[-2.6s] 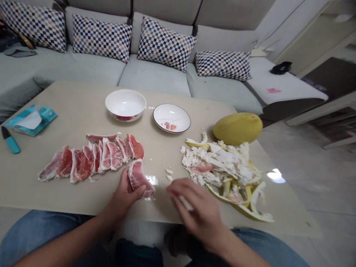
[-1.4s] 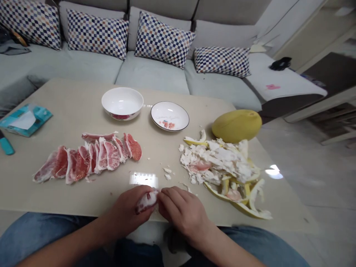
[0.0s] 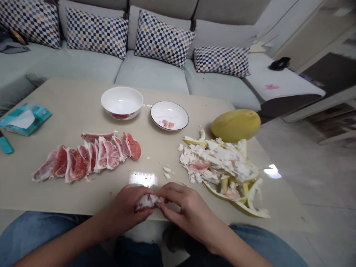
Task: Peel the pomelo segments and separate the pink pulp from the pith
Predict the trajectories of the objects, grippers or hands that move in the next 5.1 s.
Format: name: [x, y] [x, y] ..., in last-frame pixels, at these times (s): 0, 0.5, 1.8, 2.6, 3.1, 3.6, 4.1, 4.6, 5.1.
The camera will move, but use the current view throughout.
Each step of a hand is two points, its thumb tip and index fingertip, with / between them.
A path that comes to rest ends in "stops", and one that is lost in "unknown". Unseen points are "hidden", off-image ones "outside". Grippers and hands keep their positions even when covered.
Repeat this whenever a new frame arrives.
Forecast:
pink pomelo segment: [149, 202] [150, 199] [146, 194] [148, 194] [147, 196] [148, 194] [146, 189] [146, 193] [143, 188]
left hand: [151, 209]/[154, 195] [150, 207]/[154, 192] [148, 201]/[149, 188] [148, 199]/[147, 188] [148, 201]/[150, 190] [152, 200]/[151, 188] [149, 194]/[149, 180] [147, 198]/[151, 186] [144, 192]/[144, 180]
right hand: [160, 202]/[152, 197] [172, 182]/[166, 182] [189, 168]/[183, 166] [175, 177]/[171, 179] [166, 192]/[159, 191] [204, 157]/[197, 154] [174, 182]/[169, 183] [166, 191]/[161, 195] [171, 187]/[167, 189]

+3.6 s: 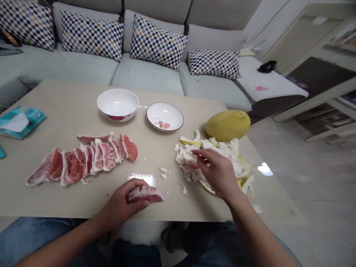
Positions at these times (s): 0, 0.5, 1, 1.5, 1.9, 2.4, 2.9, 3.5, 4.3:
pink pomelo segment: [145, 194] [143, 190] [142, 194] [139, 188] [140, 191] [141, 187] [138, 187] [142, 188] [138, 183]
left hand: [148, 200]/[147, 188] [145, 194]/[145, 181] [143, 199]/[147, 187] [140, 192]/[140, 181] [142, 195]/[143, 184] [143, 192]/[141, 180] [138, 182]/[139, 172] [142, 194]/[145, 182] [135, 179]/[142, 180]
right hand: [198, 157]/[191, 154] [169, 182]/[165, 182] [162, 191]/[157, 195] [167, 187]/[163, 189] [162, 189]/[156, 190] [168, 190]/[165, 192] [212, 155]/[206, 155] [175, 167]/[169, 159] [150, 193]/[148, 185]

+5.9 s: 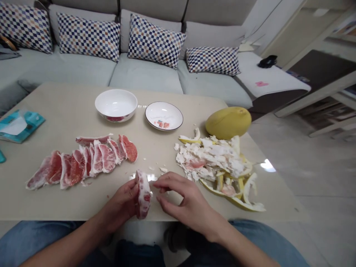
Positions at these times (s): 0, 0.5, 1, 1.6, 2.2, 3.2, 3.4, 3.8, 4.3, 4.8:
pink pomelo segment: [144, 195] [145, 200] [145, 205] [143, 202] [145, 209] [145, 205] [147, 211] [143, 206] [145, 207] [153, 225]
left hand: [141, 184]/[149, 184] [145, 191]/[148, 196] [146, 194]/[151, 195] [142, 190]/[148, 193] [148, 194]/[155, 199] [146, 194]/[154, 191] [147, 200]/[156, 191] [142, 197]/[151, 196] [146, 197]/[156, 190] [154, 219]/[165, 205]
right hand: [160, 194]/[151, 187] [155, 203]/[153, 203] [188, 167]/[183, 167] [160, 198]/[151, 189] [158, 200]/[153, 200] [156, 201]/[152, 199] [173, 179]/[168, 180] [216, 147]/[214, 151] [159, 201]/[152, 195] [165, 197]/[159, 199]

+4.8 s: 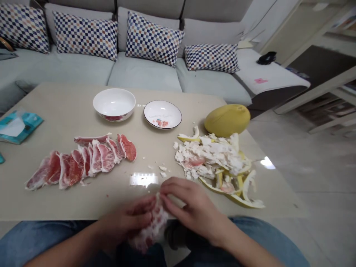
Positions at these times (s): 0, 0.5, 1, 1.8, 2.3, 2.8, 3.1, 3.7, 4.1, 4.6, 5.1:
pink pomelo segment: [151, 224] [140, 206] [142, 207] [141, 204] [140, 200] [145, 208] [143, 201] [131, 181] [132, 184] [127, 182] [143, 195]
left hand: [152, 218]/[164, 204] [139, 196]/[152, 189] [144, 199]/[155, 188] [140, 197]/[151, 185] [142, 189]/[151, 182] [147, 197]/[154, 185] [142, 192]/[151, 180] [127, 173]/[128, 161] [130, 178]/[129, 162] [127, 177]/[127, 164] [149, 199]/[146, 172]
right hand: [162, 196]/[157, 198] [192, 157]/[194, 162] [160, 197]/[153, 194] [195, 156]/[187, 153] [155, 197]/[148, 191] [158, 195]/[156, 201] [204, 155]/[196, 153] [142, 135]/[143, 130] [158, 143]/[159, 139] [140, 146]/[139, 149] [153, 192]/[150, 193]

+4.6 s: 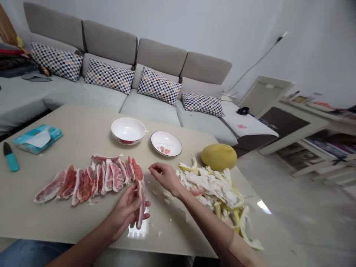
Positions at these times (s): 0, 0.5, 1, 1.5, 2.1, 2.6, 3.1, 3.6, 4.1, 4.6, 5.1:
pink pomelo segment: [141, 202] [156, 216] [164, 215] [159, 223] [141, 209] [144, 206] [149, 203] [155, 219] [152, 218] [152, 218] [150, 226]
left hand: [143, 196]/[140, 185] [160, 222]/[157, 194] [170, 222]/[167, 198] [170, 232]/[164, 204] [143, 192]/[152, 196] [144, 195]/[148, 189] [145, 195]/[143, 184] [159, 209]/[162, 206] [157, 207]/[151, 194] [156, 210]/[152, 199] [149, 203]/[156, 200]
right hand: [152, 169]/[149, 171] [167, 212]/[162, 215] [173, 212]/[176, 217] [174, 218]/[174, 219] [187, 184]/[192, 197] [195, 184]/[198, 191] [156, 224]/[152, 211] [165, 207]/[162, 197] [161, 208]/[156, 209] [159, 210]/[161, 217] [162, 213]/[167, 216]

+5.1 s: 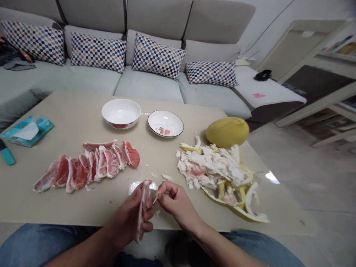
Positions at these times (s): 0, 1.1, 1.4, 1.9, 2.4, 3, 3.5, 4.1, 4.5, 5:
pink pomelo segment: [142, 210] [145, 205] [145, 204] [140, 206] [143, 206] [140, 202] [140, 199] [144, 200] [143, 204] [145, 209]
left hand: [142, 188]/[149, 184] [144, 186]/[146, 178] [146, 188]/[145, 179] [139, 185]/[146, 182] [148, 194]/[147, 182] [144, 191]/[146, 189] [142, 186]/[146, 188] [148, 194]/[151, 193] [144, 196]/[150, 192] [141, 200]/[151, 203]
right hand: [154, 198]/[160, 200] [149, 199]/[143, 200] [153, 199]/[151, 209] [151, 200]/[151, 203] [146, 196]/[149, 206] [159, 189]/[163, 200] [165, 185]/[167, 194] [152, 198]/[154, 197] [155, 196]/[162, 207] [166, 192]/[169, 201]

